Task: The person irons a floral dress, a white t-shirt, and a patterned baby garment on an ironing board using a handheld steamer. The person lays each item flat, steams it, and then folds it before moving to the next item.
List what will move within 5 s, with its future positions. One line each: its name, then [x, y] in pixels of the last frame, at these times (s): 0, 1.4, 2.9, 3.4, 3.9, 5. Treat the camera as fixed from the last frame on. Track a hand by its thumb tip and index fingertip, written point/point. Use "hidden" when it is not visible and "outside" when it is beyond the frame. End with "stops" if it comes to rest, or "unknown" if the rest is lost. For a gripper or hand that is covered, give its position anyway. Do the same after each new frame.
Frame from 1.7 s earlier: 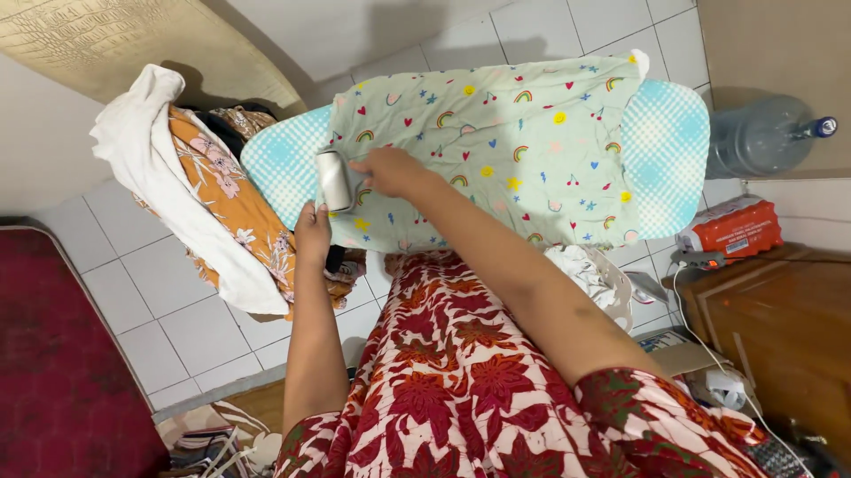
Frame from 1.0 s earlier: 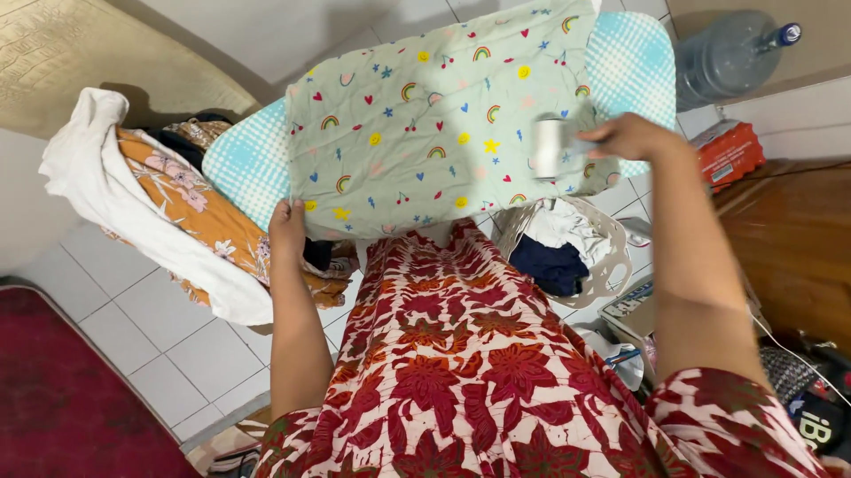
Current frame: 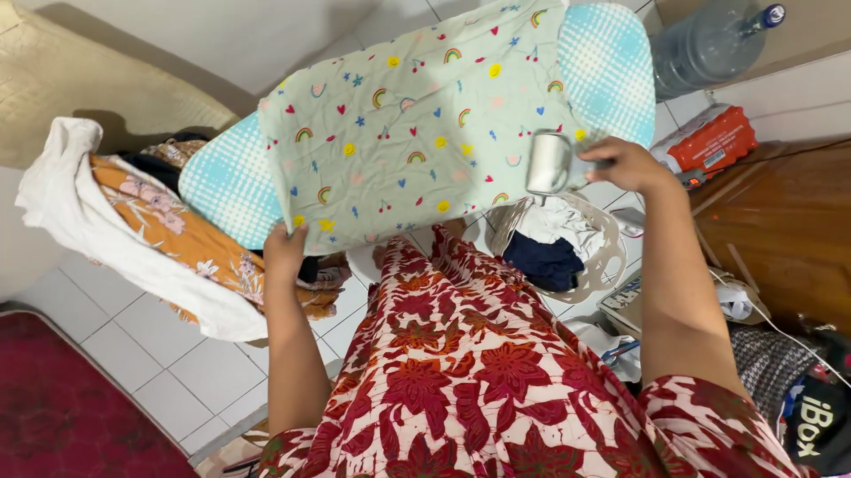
white lint roller: [551, 163] [515, 113] [451, 173] [359, 180] [333, 158] [551, 89]
light green rainbow-print baby garment: [419, 133] [396, 113] [418, 125] [449, 113] [459, 110] [414, 116]
left hand: [304, 225]/[301, 222] [284, 203]/[259, 200] [273, 221]/[264, 213] [310, 207]/[297, 199] [330, 209]/[318, 199] [306, 192]/[299, 184]
right hand: [578, 180]/[571, 158] [552, 139]/[550, 120] [486, 187]/[477, 166] [398, 184]/[385, 164] [376, 157]/[355, 136] [568, 121]/[580, 94]

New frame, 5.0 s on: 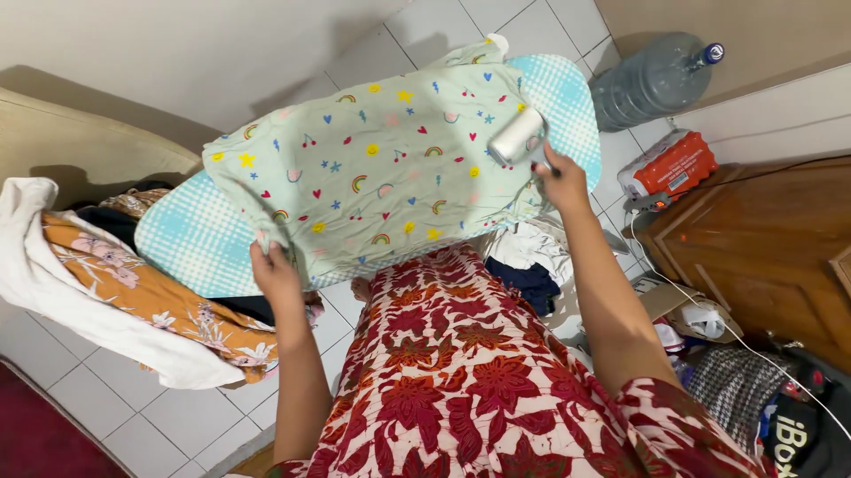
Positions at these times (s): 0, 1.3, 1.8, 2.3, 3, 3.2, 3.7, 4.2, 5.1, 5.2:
white lint roller: [520, 137] [549, 153] [549, 153] [549, 153] [549, 153] [549, 153] [547, 183] [399, 230] [311, 258] [302, 260]
light green rainbow-print baby garment: [386, 166] [433, 145] [443, 61] outside [394, 175] [391, 172] [395, 171] [399, 171] [443, 157] [443, 158]
left hand: [276, 244]/[269, 235] [407, 205]/[387, 193] [250, 197]/[242, 178] outside [262, 297]/[264, 274] [262, 300]/[264, 276] [255, 242]/[250, 244] [237, 251]/[238, 255] [282, 246]/[280, 248] [283, 245]/[281, 248]
right hand: [537, 168]/[548, 142] [410, 159]/[403, 141] outside outside [569, 186]/[550, 174] [593, 188]/[578, 172] [604, 177]/[598, 159] [459, 208]/[431, 197] [379, 238]/[348, 226] [365, 241]/[334, 230]

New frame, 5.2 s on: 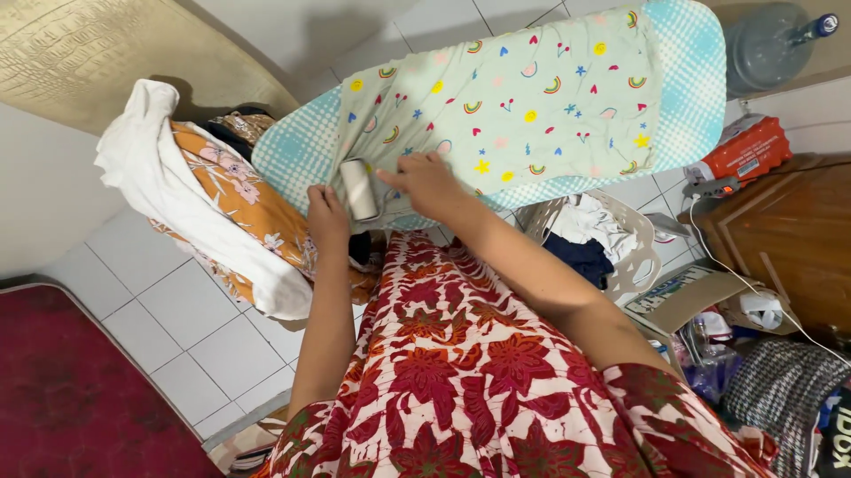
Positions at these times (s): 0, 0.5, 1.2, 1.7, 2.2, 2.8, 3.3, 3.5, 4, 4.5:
white lint roller: [360, 189] [441, 159] [565, 109] [322, 119] [475, 12] [575, 6] [631, 120] [619, 122] [361, 176] [491, 108]
light green rainbow-print baby garment: [500, 110] [504, 113] [486, 144] [471, 135] [448, 130] [450, 138] [478, 131] [478, 130] [492, 118] [496, 122]
left hand: [330, 188]/[327, 191] [339, 180]/[340, 186] [339, 130]/[325, 141] [290, 162]/[290, 162] [303, 170]/[296, 171] [290, 115]/[290, 127] [333, 213]/[338, 209] [345, 224]/[345, 224] [351, 219]/[349, 224] [348, 211]/[343, 211]
right hand: [413, 189]/[383, 175] [492, 166]/[471, 158] [609, 136]/[595, 123] [390, 131]/[358, 121] [519, 62]/[519, 69] [595, 90]/[598, 63] [660, 179]/[654, 153] [647, 175]/[639, 152] [407, 180]/[387, 170] [534, 135]/[517, 120]

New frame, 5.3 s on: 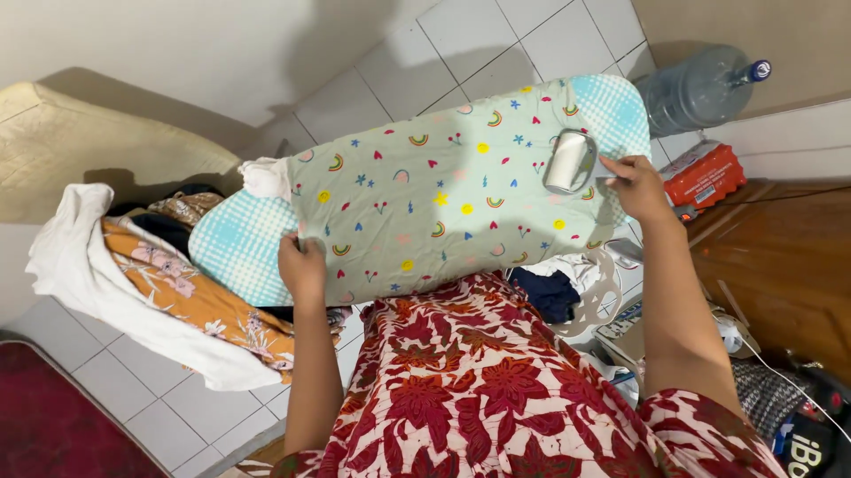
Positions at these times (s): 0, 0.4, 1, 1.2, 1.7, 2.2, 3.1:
white lint roller: [570, 162] [532, 129] [548, 206] [445, 215] [427, 205] [281, 235] [299, 226]
left hand: [308, 239]/[301, 238] [283, 193]/[291, 197] [316, 283]/[321, 282] [318, 273]/[321, 272] [331, 282]/[315, 272] [334, 283]/[309, 274] [337, 282]/[307, 264]
right hand: [603, 181]/[596, 158] [566, 159]/[566, 134] [586, 220]/[574, 201] [485, 208]/[463, 203] [458, 201]/[456, 203] [333, 230]/[306, 218] [350, 227]/[321, 211]

